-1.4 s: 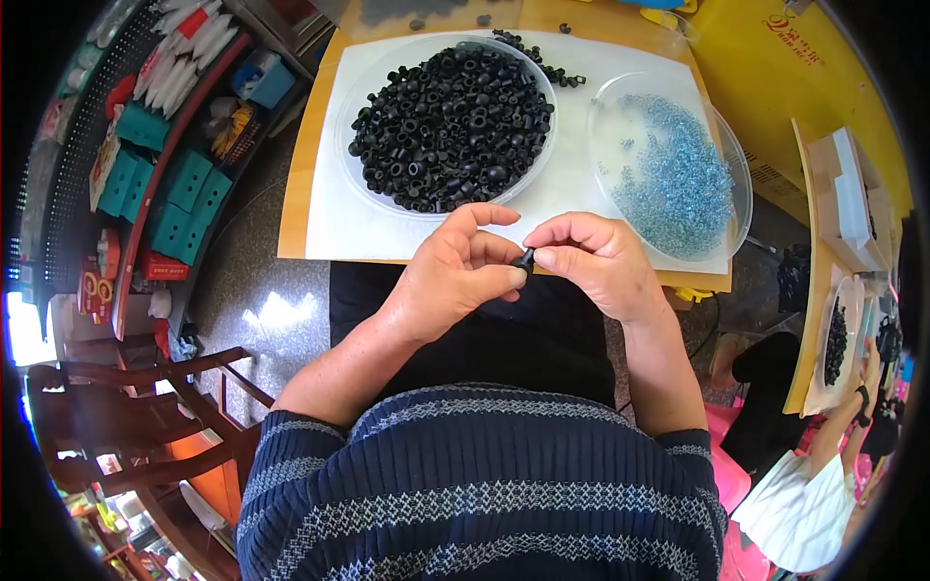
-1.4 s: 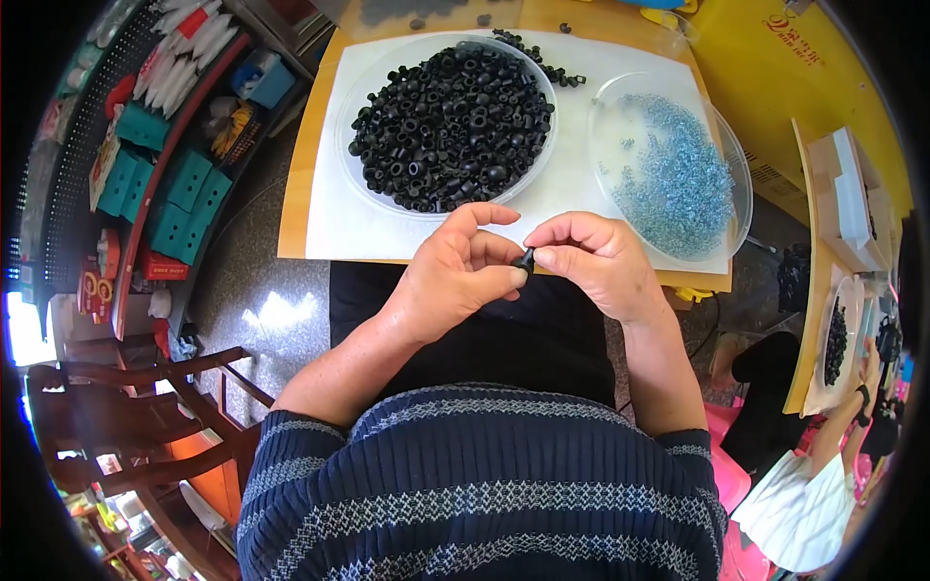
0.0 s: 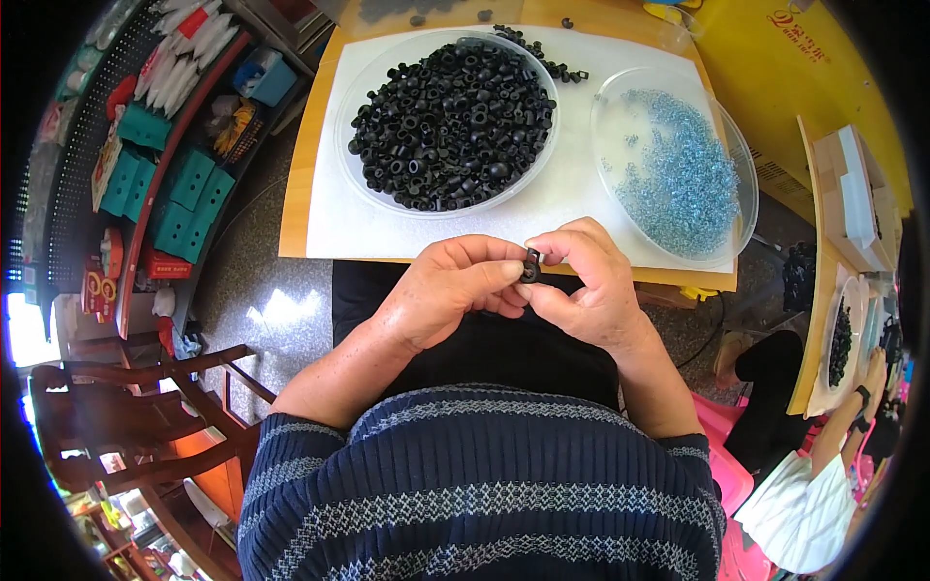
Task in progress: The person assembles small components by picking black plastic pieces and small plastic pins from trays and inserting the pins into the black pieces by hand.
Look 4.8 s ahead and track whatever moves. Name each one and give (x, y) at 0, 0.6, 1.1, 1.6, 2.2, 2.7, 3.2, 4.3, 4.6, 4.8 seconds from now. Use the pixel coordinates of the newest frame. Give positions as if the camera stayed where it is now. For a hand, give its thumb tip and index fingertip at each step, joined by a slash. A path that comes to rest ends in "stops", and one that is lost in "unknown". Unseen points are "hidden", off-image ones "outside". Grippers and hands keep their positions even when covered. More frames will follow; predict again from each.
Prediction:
black plastic cap: (529, 272) (525, 280) (541, 284) (536, 291) hidden hidden hidden hidden hidden hidden
small black plastic insert: (533, 256) (526, 261) (546, 272) hidden hidden hidden hidden hidden hidden hidden
black plastic cap: hidden hidden hidden hidden hidden (466, 120) (504, 182) (547, 215) (538, 215) (538, 216)
left hand: (516, 258)/(532, 258) (524, 259)/(529, 264) (534, 281)/(542, 280) (532, 290)/(540, 292) outside (476, 125)/(470, 113) (498, 174)/(505, 162) (542, 209)/(540, 199) stops
right hand: (535, 281)/(543, 247) (530, 291)/(534, 252) (544, 287)/(559, 267) (540, 303)/(554, 285) (643, 246)/(643, 229) (636, 164)/(630, 152) (652, 152)/(649, 151) (672, 135)/(664, 126) (645, 111)/(643, 109) (653, 110)/(655, 110)

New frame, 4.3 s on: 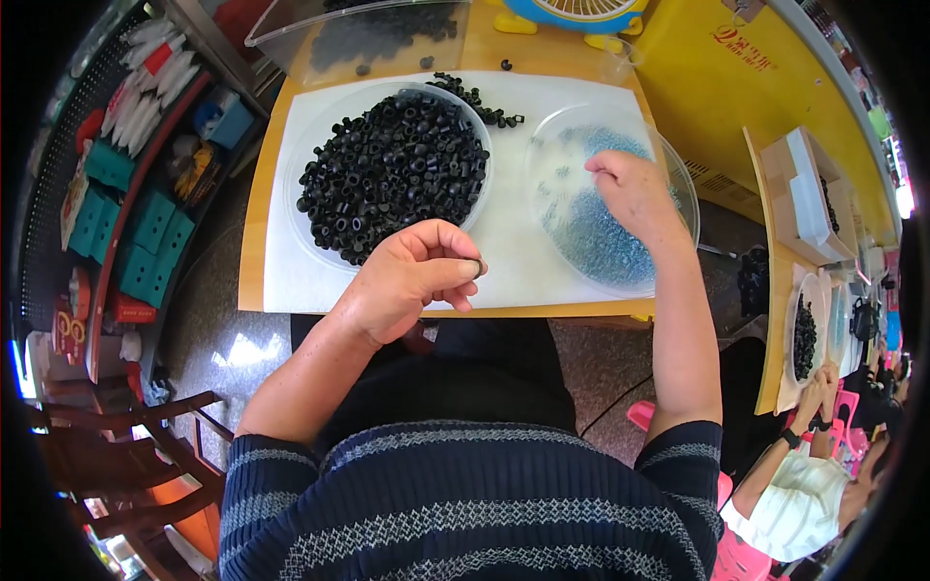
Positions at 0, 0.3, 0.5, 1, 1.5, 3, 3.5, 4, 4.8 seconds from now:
black plastic cap: (481, 267) (473, 268) (472, 270) (483, 274) (480, 298) (371, 289) (407, 299) (427, 309) (438, 315)
clear blue plastic pin: hidden hidden hidden (500, 264) (487, 297) hidden hidden hidden hidden
small black plastic insert: hidden hidden hidden hidden hidden (390, 247) (413, 289) (438, 301) (440, 304)
left hand: (477, 263)/(475, 253) (472, 264)/(473, 253) (473, 263)/(474, 251) (481, 274)/(478, 232) (485, 304)/(490, 261) (372, 290)/(369, 270) (409, 305)/(402, 263) (427, 312)/(421, 268) (434, 314)/(430, 278)
right hand: (608, 171)/(600, 163) (583, 149)/(581, 147) (590, 148)/(593, 147) (518, 257)/(511, 251) (493, 289)/(499, 277) (403, 247)/(396, 233) (422, 291)/(418, 278) (455, 300)/(443, 289) (456, 305)/(439, 291)

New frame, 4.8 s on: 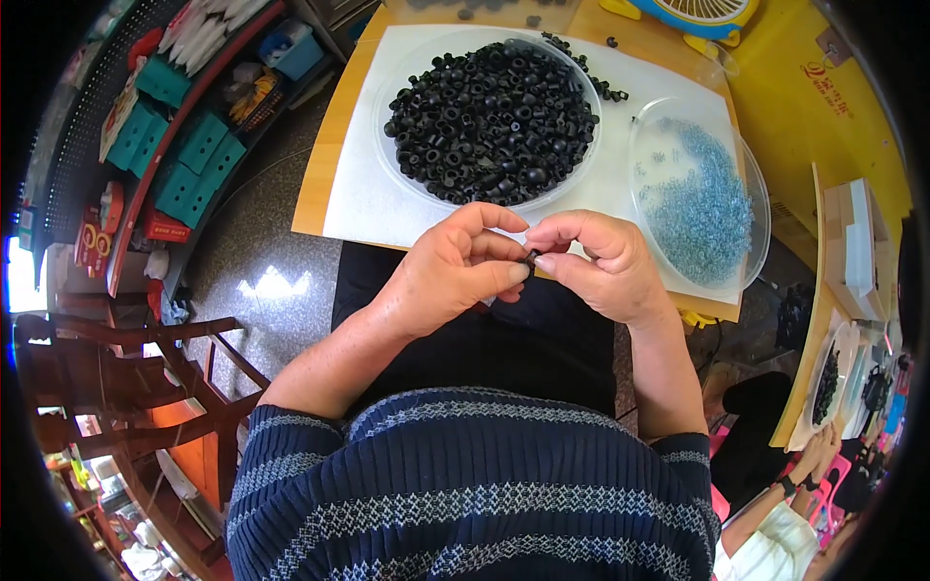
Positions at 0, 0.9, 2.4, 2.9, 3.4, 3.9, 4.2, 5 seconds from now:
black plastic cap: (527, 266) (538, 262) (530, 274) (537, 297) hidden hidden hidden hidden
left hand: (526, 264)/(524, 227) (521, 249)/(526, 233) (534, 280)/(550, 276) (538, 298)/(545, 311) (512, 172)/(507, 196) (525, 160)/(524, 152) (502, 171)/(508, 165) (497, 147)/(504, 141)
right hand: (549, 259)/(536, 240) (534, 267)/(540, 226) (523, 290)/(529, 245) (534, 304)/(560, 293) (590, 290)/(601, 253) (665, 176)/(661, 164) (671, 178)/(665, 164) (667, 136)/(662, 130)

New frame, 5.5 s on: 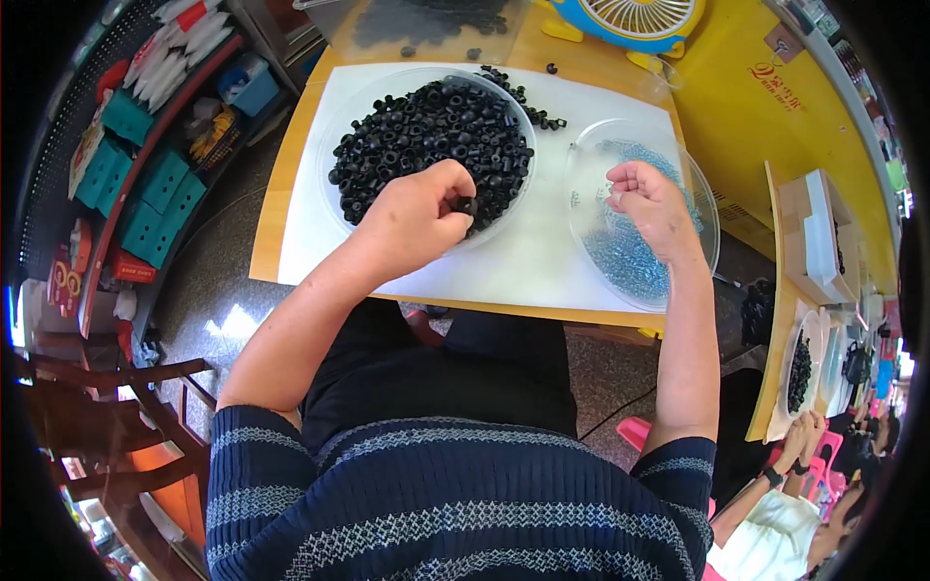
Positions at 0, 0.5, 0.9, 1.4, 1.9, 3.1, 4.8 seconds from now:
black plastic cap: (464, 208) (511, 229) (514, 260) (505, 283) (475, 310) (396, 307) (479, 311)
clear blue plastic pin: (606, 196) (547, 234) (527, 261) hidden hidden hidden hidden
left hand: (467, 214)/(470, 198) (502, 217)/(528, 223) (503, 246)/(526, 246) (502, 273)/(512, 263) (477, 305)/(487, 292) (388, 299)/(394, 288) (478, 316)/(472, 270)
right hand: (623, 188)/(614, 174) (569, 234)/(555, 223) (538, 260)/(535, 246) (523, 286)/(524, 267) (501, 282)/(502, 263) (438, 203)/(439, 194) (501, 304)/(494, 293)

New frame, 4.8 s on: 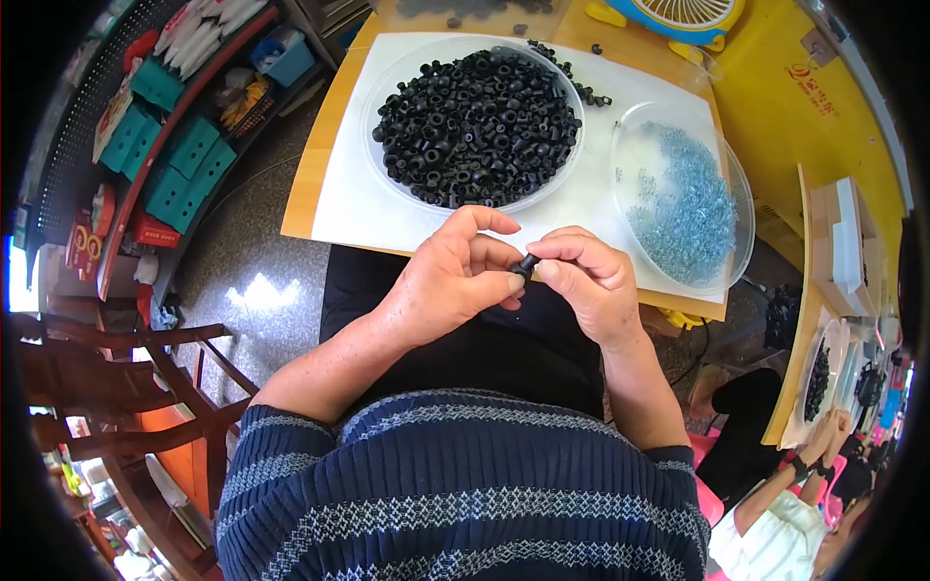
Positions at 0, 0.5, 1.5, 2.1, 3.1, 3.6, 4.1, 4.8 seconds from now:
black plastic cap: (520, 272) (520, 277) (530, 285) (527, 284) (540, 302) hidden hidden hidden
small black plastic insert: (530, 260) (528, 266) (537, 269) (530, 273) (535, 292) hidden hidden hidden
left hand: (520, 275)/(515, 230) (523, 281)/(518, 234) (525, 272)/(532, 259) (527, 279)/(528, 280) (532, 302)/(532, 302) (534, 297)/(536, 304) outside (477, 176)/(476, 170)
right hand: (544, 265)/(538, 254) (542, 265)/(539, 258) (533, 289)/(551, 259) (533, 294)/(543, 263) (540, 306)/(548, 285) (531, 313)/(556, 300) (590, 295)/(591, 277) (685, 189)/(676, 179)

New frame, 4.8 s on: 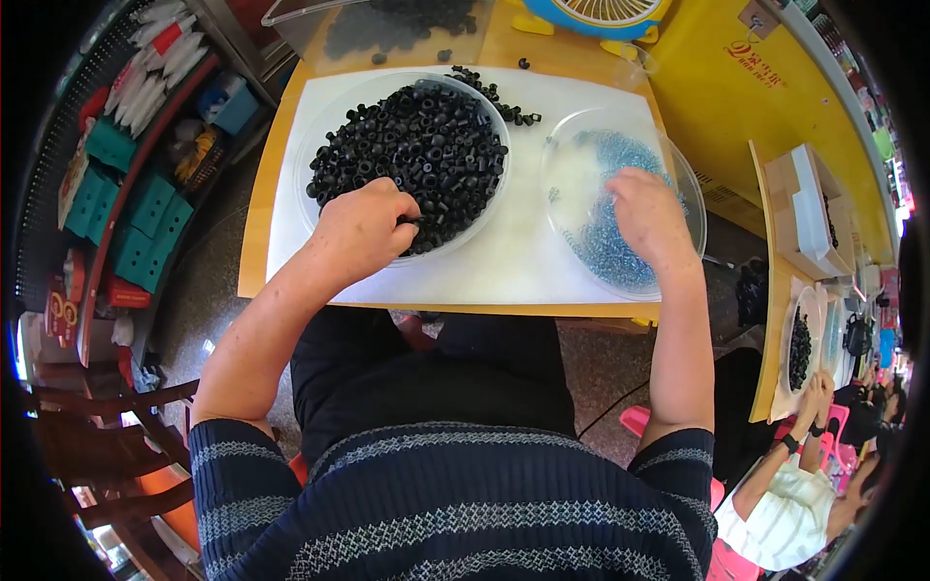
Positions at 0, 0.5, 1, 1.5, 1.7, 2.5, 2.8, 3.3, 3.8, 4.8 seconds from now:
black plastic cap: hidden hidden (389, 219) (395, 232) (404, 238) (449, 265) (458, 276) (448, 280) (376, 317) (375, 292)
clear blue plastic pin: hidden hidden hidden hidden hidden (539, 216) (472, 269) hidden hidden hidden
left hand: (410, 221)/(409, 214) (402, 202)/(408, 192) (387, 214)/(393, 200) (392, 228)/(401, 208) (401, 233)/(410, 215) (446, 267)/(452, 245) (455, 268)/(455, 253) (439, 269)/(440, 253) (367, 305)/(372, 302) (376, 295)/(374, 253)
right hand: (625, 196)/(616, 187) (626, 163)/(610, 146) (613, 161)/(608, 153) (610, 163)/(609, 158) (605, 161)/(605, 155) (553, 207)/(549, 195) (490, 265)/(480, 256) (467, 293)/(446, 260) (446, 211)/(435, 200) (421, 230)/(411, 220)

